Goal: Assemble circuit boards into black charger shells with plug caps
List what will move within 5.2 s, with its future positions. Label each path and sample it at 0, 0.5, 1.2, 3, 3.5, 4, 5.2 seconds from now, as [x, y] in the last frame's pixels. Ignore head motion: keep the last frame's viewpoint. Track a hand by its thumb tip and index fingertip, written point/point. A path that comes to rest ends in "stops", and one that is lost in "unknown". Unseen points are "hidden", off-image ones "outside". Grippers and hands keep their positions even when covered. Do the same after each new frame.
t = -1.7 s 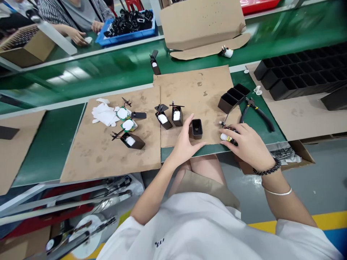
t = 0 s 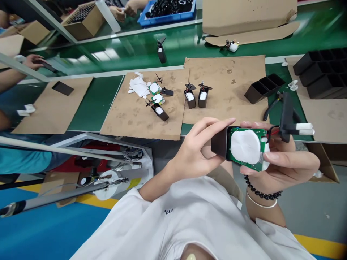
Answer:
black charger shell: [220, 142] [219, 143] [224, 124] [233, 139] [230, 138] [226, 136] [221, 111]
circuit board with plug cap: [247, 147] [245, 132] [243, 119] hidden hidden hidden [228, 114]
circuit board with plug cap: [232, 46] [232, 46] [232, 46] [232, 46] [232, 46] [232, 46] [151, 57]
left hand: [226, 150]/[239, 122] [223, 149]/[237, 124] [230, 134]/[227, 114] [233, 142]/[250, 122] [230, 141]/[246, 124] [227, 139]/[239, 122] [159, 52]/[153, 49]

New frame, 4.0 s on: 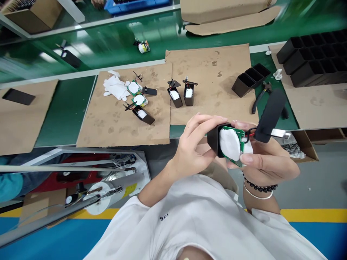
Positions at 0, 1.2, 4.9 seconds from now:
black charger shell: [215, 139] [209, 110] [187, 167]
circuit board with plug cap: hidden [217, 111] [206, 167]
circuit board with plug cap: [143, 47] [126, 49] [174, 69]
left hand: [217, 142]/[228, 123] [134, 44]/[127, 41] [201, 181]/[199, 151]

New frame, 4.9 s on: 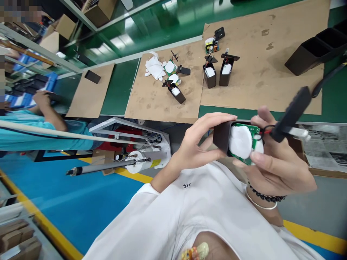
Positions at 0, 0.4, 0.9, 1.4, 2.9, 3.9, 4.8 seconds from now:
black charger shell: [222, 137] [238, 98] [251, 71] [251, 52] [255, 59] [269, 53] outside
circuit board with plug cap: [243, 142] [246, 99] [261, 86] [265, 83] [262, 85] [274, 83] [280, 83]
left hand: [235, 155]/[240, 120] [253, 113]/[237, 93] [229, 103]/[225, 89] [201, 103]/[200, 97] [201, 105]/[202, 99] stops
right hand: [229, 156]/[240, 152] [239, 112]/[240, 102] [255, 97]/[255, 90] [259, 96]/[263, 79] [258, 93]/[255, 86] [266, 91]/[265, 86] [295, 64]/[294, 73]

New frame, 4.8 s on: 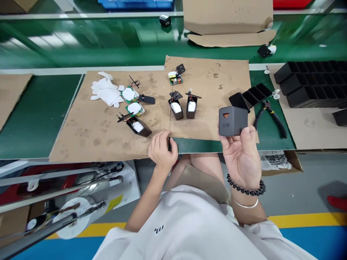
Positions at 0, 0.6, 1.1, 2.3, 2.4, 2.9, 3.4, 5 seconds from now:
black charger shell: [232, 121] [227, 121] [243, 129] [186, 35] [201, 38] [154, 8] stops
circuit board with plug cap: [233, 120] [235, 120] hidden hidden hidden [188, 42] hidden hidden
circuit board with plug cap: [267, 51] [267, 51] [267, 51] [267, 51] [267, 51] [267, 51] [192, 12] [273, 151]
left hand: [170, 139]/[170, 132] [170, 139]/[170, 132] [170, 138]/[170, 132] [170, 139]/[173, 134] [169, 140]/[172, 134] [170, 142]/[175, 135] [170, 142]/[175, 135] [251, 111]/[247, 101]
right hand: [245, 127]/[244, 128] [230, 126]/[229, 123] [259, 126]/[239, 123] [218, 72]/[225, 70] [214, 57]/[215, 54] [200, 43]/[203, 38] [197, 52]/[200, 49] [281, 146]/[254, 139]

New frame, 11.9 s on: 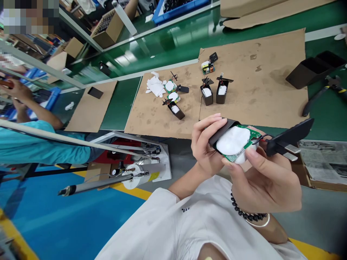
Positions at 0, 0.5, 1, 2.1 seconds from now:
right hand: [223, 157]/[253, 147] [221, 159]/[252, 148] [223, 158]/[251, 147] [223, 148]/[245, 137]

